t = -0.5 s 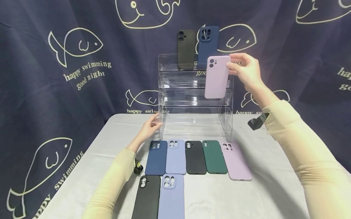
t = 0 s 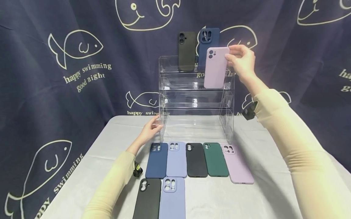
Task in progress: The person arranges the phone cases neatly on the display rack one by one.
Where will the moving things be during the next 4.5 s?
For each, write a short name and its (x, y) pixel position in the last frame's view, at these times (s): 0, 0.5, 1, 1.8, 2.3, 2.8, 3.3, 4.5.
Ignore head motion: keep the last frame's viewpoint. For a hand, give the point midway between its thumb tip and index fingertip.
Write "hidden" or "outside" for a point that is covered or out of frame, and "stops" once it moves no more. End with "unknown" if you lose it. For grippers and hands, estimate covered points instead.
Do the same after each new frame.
light pink phone case: (217, 68) (211, 63) (208, 70) stops
right hand: (231, 52) (227, 48) (221, 55) (223, 64) (228, 73) (225, 88) (218, 107) (188, 159)

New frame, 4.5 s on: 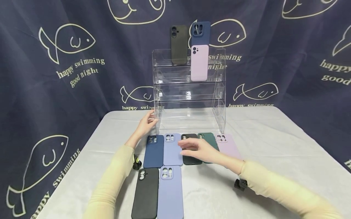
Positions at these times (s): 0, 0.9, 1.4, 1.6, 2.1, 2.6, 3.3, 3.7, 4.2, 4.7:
periwinkle blue phone case: (171, 193) (171, 193) (171, 193) (171, 193) (171, 194) (173, 193) (181, 175) (181, 172) (184, 164) (190, 145)
right hand: (183, 148) (178, 172) (181, 172) (182, 174) (182, 180) (185, 177) (188, 156) (189, 152) (192, 144) (200, 126)

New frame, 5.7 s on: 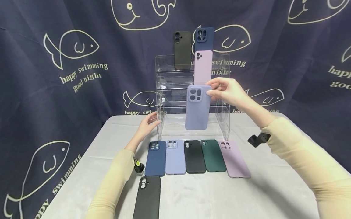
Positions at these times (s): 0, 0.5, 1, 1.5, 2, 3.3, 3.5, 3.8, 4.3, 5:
periwinkle blue phone case: (198, 108) (196, 87) (195, 71) (190, 61) (183, 64) (183, 68) stops
right hand: (210, 89) (210, 68) (208, 51) (203, 42) (195, 47) (209, 61) (216, 66) (223, 73) (229, 88) (232, 110)

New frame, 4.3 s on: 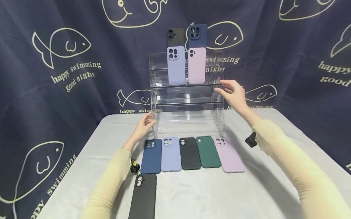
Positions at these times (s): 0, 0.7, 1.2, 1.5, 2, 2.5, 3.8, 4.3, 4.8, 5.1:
black phone case: (143, 198) (143, 198) (143, 198) (143, 198) (143, 198) (143, 198) (142, 198) (142, 198) (139, 195) (141, 190)
left hand: (157, 116) (157, 117) (156, 118) (156, 120) (155, 127) (145, 137) (140, 179) (141, 180) (142, 174) (148, 169)
right hand: (222, 85) (226, 107) (226, 114) stops

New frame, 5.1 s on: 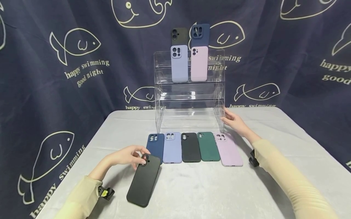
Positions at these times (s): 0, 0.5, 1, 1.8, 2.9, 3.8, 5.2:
black phone case: (144, 180) (151, 166) (161, 151) (173, 128) (184, 95) (191, 76) (199, 80)
left hand: (151, 160) (155, 145) (161, 134) (170, 111) (180, 81) (186, 63) (193, 72)

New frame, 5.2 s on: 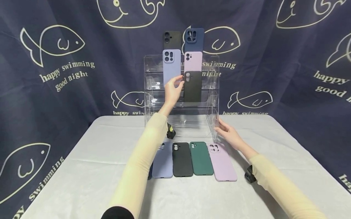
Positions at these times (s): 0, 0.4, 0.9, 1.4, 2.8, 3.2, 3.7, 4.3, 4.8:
navy blue phone case: (150, 172) (150, 172) (150, 172) (150, 172) (150, 172) (150, 172) (138, 170) (135, 168) (129, 164)
left hand: (186, 78) (180, 82) (168, 90) (154, 98) (143, 137) (143, 144) (144, 148) (141, 145) (139, 139)

